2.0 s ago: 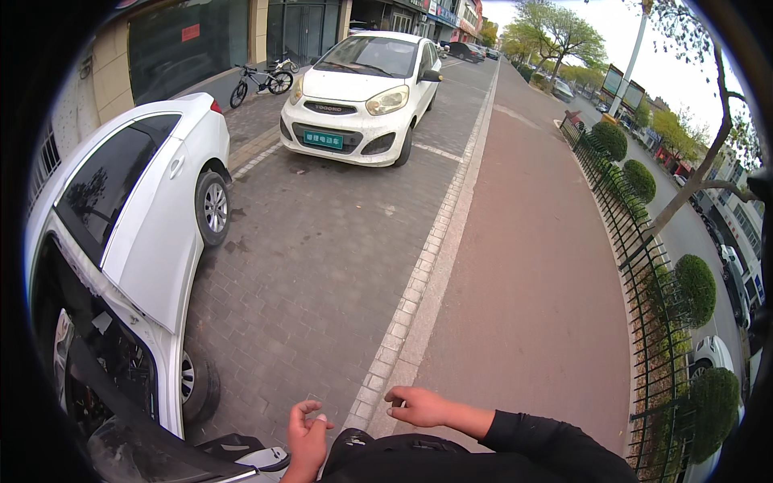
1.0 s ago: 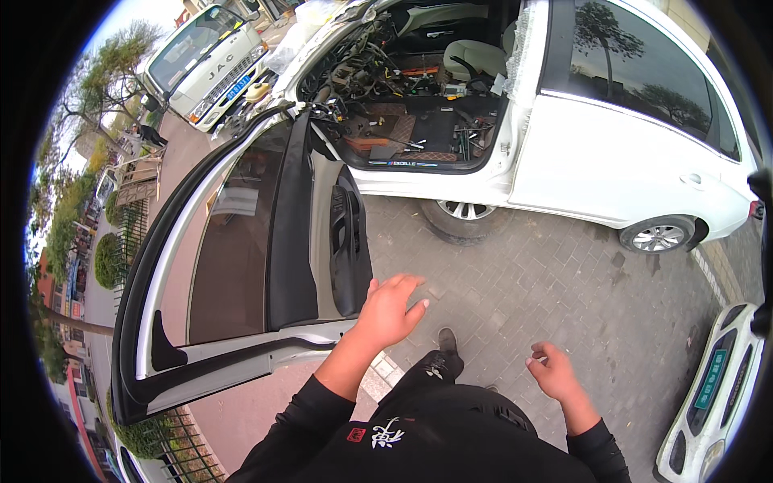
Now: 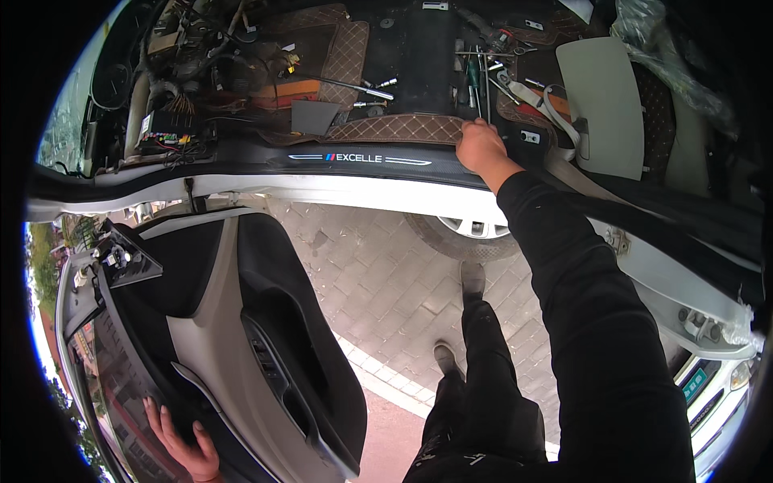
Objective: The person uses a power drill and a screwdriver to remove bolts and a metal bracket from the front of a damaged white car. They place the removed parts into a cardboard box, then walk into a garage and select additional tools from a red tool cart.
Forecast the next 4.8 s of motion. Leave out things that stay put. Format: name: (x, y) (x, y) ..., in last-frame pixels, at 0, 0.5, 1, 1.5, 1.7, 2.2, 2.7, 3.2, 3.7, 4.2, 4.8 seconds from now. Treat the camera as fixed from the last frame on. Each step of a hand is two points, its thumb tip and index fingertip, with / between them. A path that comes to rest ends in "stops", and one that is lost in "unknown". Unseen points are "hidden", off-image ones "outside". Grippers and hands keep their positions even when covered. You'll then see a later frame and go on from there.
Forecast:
green-handled screwdriver: (475, 87) (480, 90) (493, 98) (417, 276) (399, 480) outside outside outside (208, 469) (141, 375) (82, 238)
left hand: (189, 425)/(160, 404) (202, 432)/(161, 413) (205, 430)/(163, 410) (201, 414)/(168, 394) (276, 453)/(235, 427) outside outside outside (236, 471)/(237, 466) (159, 385)/(160, 380) (74, 271)/(73, 262)
right hand: (466, 143)/(468, 134) (481, 131)/(477, 122) (488, 112)/(490, 109) (453, 285)/(445, 271) (443, 454)/(435, 443) outside outside outside (224, 466)/(223, 457) (154, 378)/(159, 375) (93, 253)/(97, 230)

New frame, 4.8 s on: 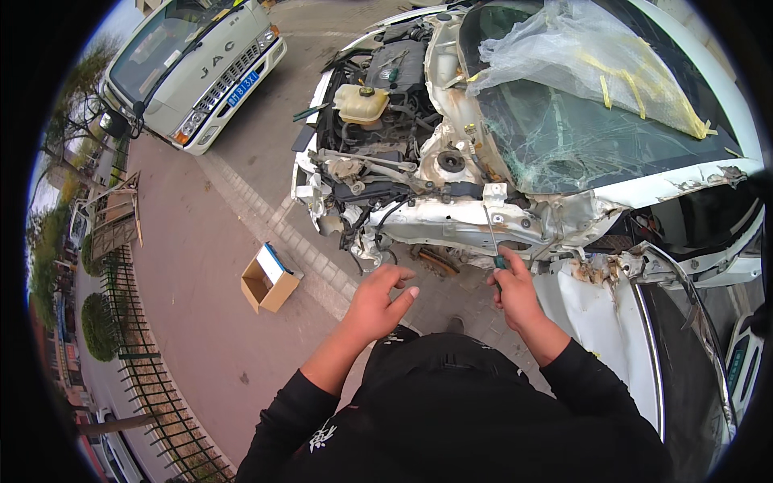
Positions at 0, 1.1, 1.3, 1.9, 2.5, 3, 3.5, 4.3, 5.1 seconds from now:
green-handled screwdriver: (496, 246) (477, 194) (468, 194) (459, 198) (465, 195) (467, 196) (459, 251) (464, 250) (464, 258)
metal wiper linkage with motor: (366, 168) (366, 168) (366, 168) (366, 168) (366, 168) (366, 168) (363, 174) (354, 160) (366, 151)
left hand: (415, 291)/(411, 276) (473, 177)/(470, 176) (479, 180)/(475, 181) (477, 178)/(482, 182) (484, 180)/(484, 180) (483, 180)/(487, 179) (411, 201)/(426, 192) (404, 168)/(411, 154) (399, 146)/(396, 130)
right hand: (496, 274)/(498, 251) (470, 196)/(479, 199) (456, 194)/(469, 199) (444, 198)/(460, 200) (452, 194)/(464, 197) (453, 203)/(467, 203) (455, 274)/(464, 260) (467, 275)/(472, 260) (465, 281)/(471, 266)

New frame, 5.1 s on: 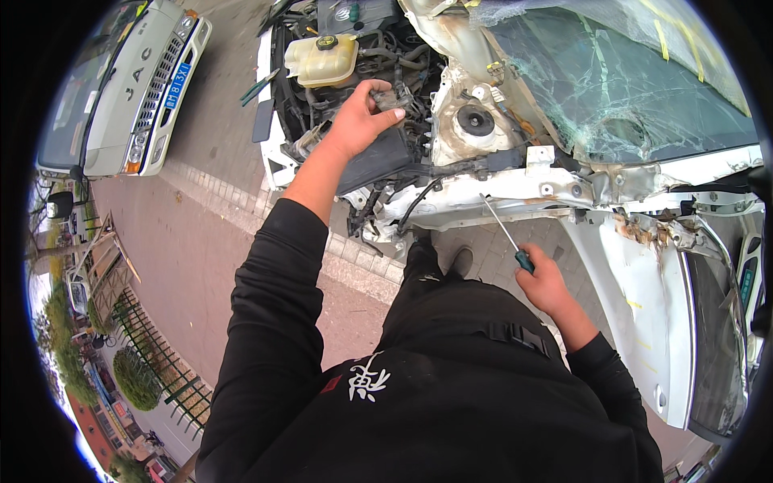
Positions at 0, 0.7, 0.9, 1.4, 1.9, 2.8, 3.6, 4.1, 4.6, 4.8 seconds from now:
green-handled screwdriver: (512, 242) (518, 246) (520, 249) (503, 243) (456, 274) (376, 323) (371, 336) (381, 334) (451, 277) (476, 246)
metal wiper linkage with motor: (350, 121) (305, 100) (280, 92) (154, 206) (194, 310) (242, 287) (262, 275) stops
left hand: (402, 114)/(389, 90) (319, 65)/(317, 56) (227, 54)/(228, 51) unknown
right hand: (520, 271)/(521, 249) (526, 275)/(528, 254) (527, 278)/(530, 258) (516, 271)/(512, 253) (482, 303)/(483, 285) (375, 344)/(382, 326) (368, 356)/(377, 340) (376, 351)/(387, 339) (443, 301)/(456, 288) (470, 274)/(482, 260)

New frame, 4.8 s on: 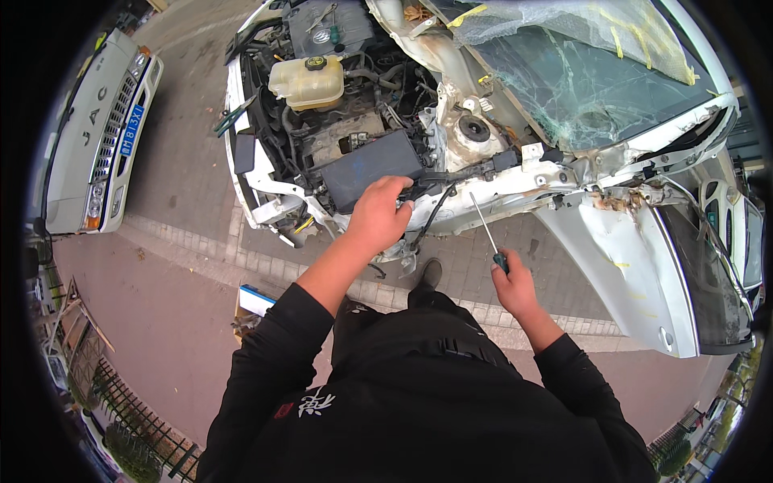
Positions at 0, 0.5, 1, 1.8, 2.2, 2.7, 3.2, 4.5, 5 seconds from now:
green-handled screwdriver: (492, 242) (475, 217) (466, 221) (474, 232) (478, 234) (475, 236) (477, 241) (501, 250) (502, 249)
thin black cable: hidden hidden hidden hidden hidden hidden (424, 198) (451, 205) (451, 204)
left hand: (407, 205)/(405, 186) (427, 193)/(423, 178) (424, 186)/(424, 173) (406, 191)/(422, 169) (414, 192)/(420, 178) (412, 201)/(421, 188) (415, 214)/(410, 203) (443, 215)/(437, 215) (441, 215)/(434, 215)
right hand: (493, 267)/(498, 253) (473, 231)/(482, 234) (464, 238)/(472, 241) (472, 251)/(480, 257) (476, 253)/(484, 259) (470, 256)/(478, 261) (475, 262)/(484, 266) (502, 274)/(509, 278) (504, 271)/(512, 275)

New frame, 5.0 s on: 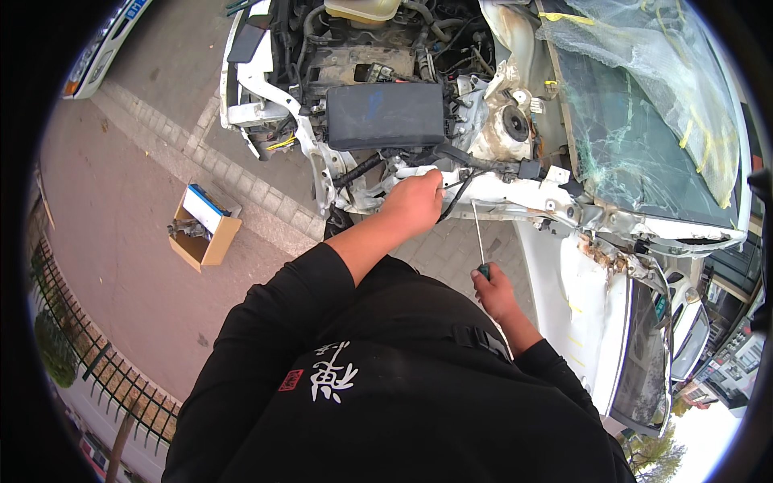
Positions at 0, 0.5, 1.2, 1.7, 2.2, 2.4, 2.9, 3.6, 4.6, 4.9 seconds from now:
green-handled screwdriver: (479, 249) (472, 251) (530, 178) (533, 155) (362, 200) (294, 194) (179, 199) (166, 259) (189, 248) (184, 250)
thin black cable: (453, 185) (427, 192) (422, 190) (418, 195) (437, 202) (437, 202) (437, 202) hidden hidden hidden
left hand: (440, 193)/(432, 190) (407, 220)/(402, 205) (401, 225)/(396, 204) (393, 230)/(387, 206) (377, 220)/(388, 213) (301, 215)/(316, 213) (175, 217)/(184, 200) (169, 255)/(169, 258) (190, 238)/(196, 241) (186, 244)/(191, 241)
right hand: (473, 272)/(479, 278) (464, 275)/(471, 279) (530, 166)/(526, 164) (523, 162)/(522, 159) (371, 250)/(385, 235) (305, 258)/(318, 237) (171, 232)/(179, 213) (204, 161)/(212, 152) (202, 208)/(201, 210) (202, 214)/(203, 217)

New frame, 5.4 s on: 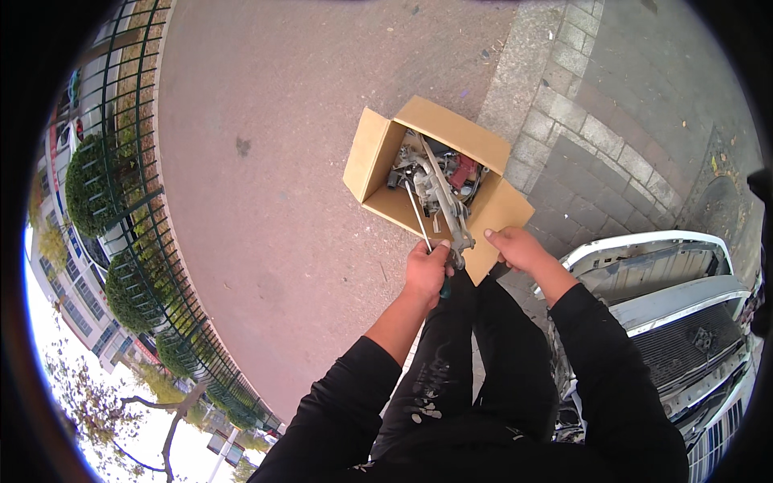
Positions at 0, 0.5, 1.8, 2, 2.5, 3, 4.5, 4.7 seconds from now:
green-handled screwdriver: (426, 238) (453, 232) (436, 192) (436, 192) hidden hidden hidden hidden
metal wiper linkage with motor: (440, 197) (447, 193) (459, 173) (459, 173) (459, 173) (459, 173) hidden hidden
left hand: (446, 240)/(446, 246) (469, 246)/(464, 250) (431, 257)/(418, 242) (394, 317)/(389, 299) (372, 352)/(368, 330) (671, 260)/(654, 218) unknown
right hand: (487, 235)/(497, 240) (467, 236)/(475, 238) (537, 254)/(544, 242) (556, 342)/(564, 326) (642, 363)/(648, 342) (721, 308)/(711, 301) unknown

